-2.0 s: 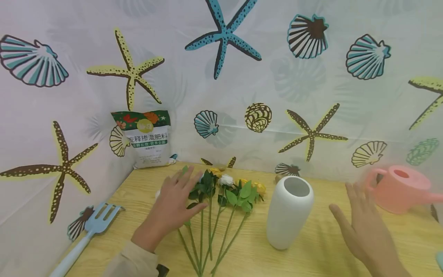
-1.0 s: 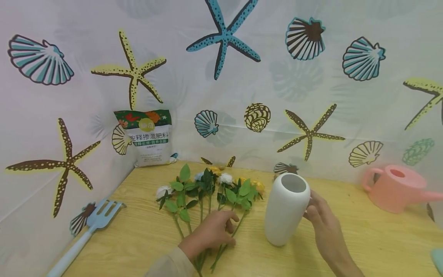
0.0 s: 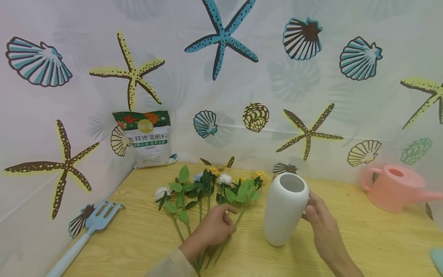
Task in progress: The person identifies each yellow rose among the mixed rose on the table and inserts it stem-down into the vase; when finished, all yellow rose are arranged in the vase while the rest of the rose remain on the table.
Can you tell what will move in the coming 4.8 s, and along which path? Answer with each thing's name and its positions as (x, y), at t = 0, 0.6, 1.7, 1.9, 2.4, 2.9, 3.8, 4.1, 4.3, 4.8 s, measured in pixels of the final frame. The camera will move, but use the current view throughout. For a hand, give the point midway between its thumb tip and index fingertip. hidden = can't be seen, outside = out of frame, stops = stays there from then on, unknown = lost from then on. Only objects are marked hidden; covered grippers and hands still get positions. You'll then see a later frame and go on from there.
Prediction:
yellow rose: (246, 202) (255, 154) (281, 121) (283, 125) (270, 131) (282, 139) (301, 159) stops
left hand: (230, 216) (244, 178) (273, 160) (274, 163) (273, 150) (274, 156) (269, 162) (244, 168) (232, 185) (224, 209)

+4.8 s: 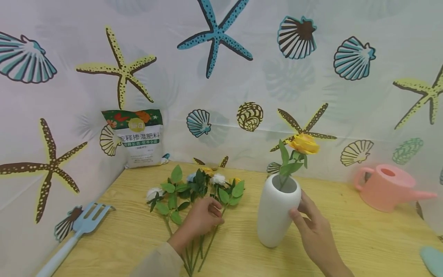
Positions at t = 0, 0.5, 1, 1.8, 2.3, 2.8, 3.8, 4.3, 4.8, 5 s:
yellow rose: (229, 200) (230, 200) (230, 200) (237, 153) (237, 115) (256, 119) (280, 145) (281, 149) (280, 160) (280, 160)
left hand: (218, 210) (220, 212) (219, 212) (229, 164) (239, 132) (253, 138) (268, 161) (265, 166) (241, 171) (218, 178)

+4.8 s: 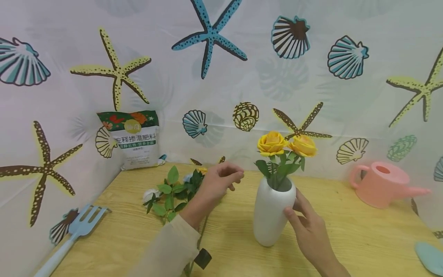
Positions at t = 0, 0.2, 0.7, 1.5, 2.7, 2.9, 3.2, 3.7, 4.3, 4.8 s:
yellow rose: (198, 179) (198, 179) (198, 179) (200, 187) (232, 95) (240, 98) (253, 114) (255, 133) (254, 138) (261, 143)
left hand: (237, 171) (214, 178) (193, 196) (196, 194) (238, 127) (245, 131) (251, 142) (255, 156) (253, 155) (258, 161)

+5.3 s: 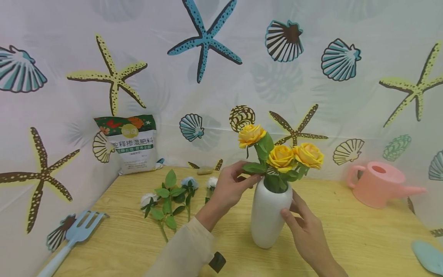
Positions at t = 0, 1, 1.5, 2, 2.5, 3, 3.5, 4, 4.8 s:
yellow rose: (170, 202) (170, 202) (170, 202) (164, 204) (164, 205) (164, 206) (163, 205) (164, 204) (164, 194)
left hand: (252, 169) (173, 190) (169, 207) (172, 213) (173, 215) (174, 213) (174, 211) (169, 199) (167, 192)

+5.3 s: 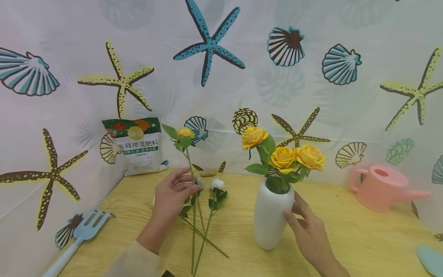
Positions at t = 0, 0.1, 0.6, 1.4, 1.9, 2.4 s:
yellow rose: (190, 163) (197, 156) (230, 112) (247, 131) (258, 147) (262, 151)
left hand: (191, 174) (197, 167) (232, 140) (249, 153) (256, 171) (260, 171)

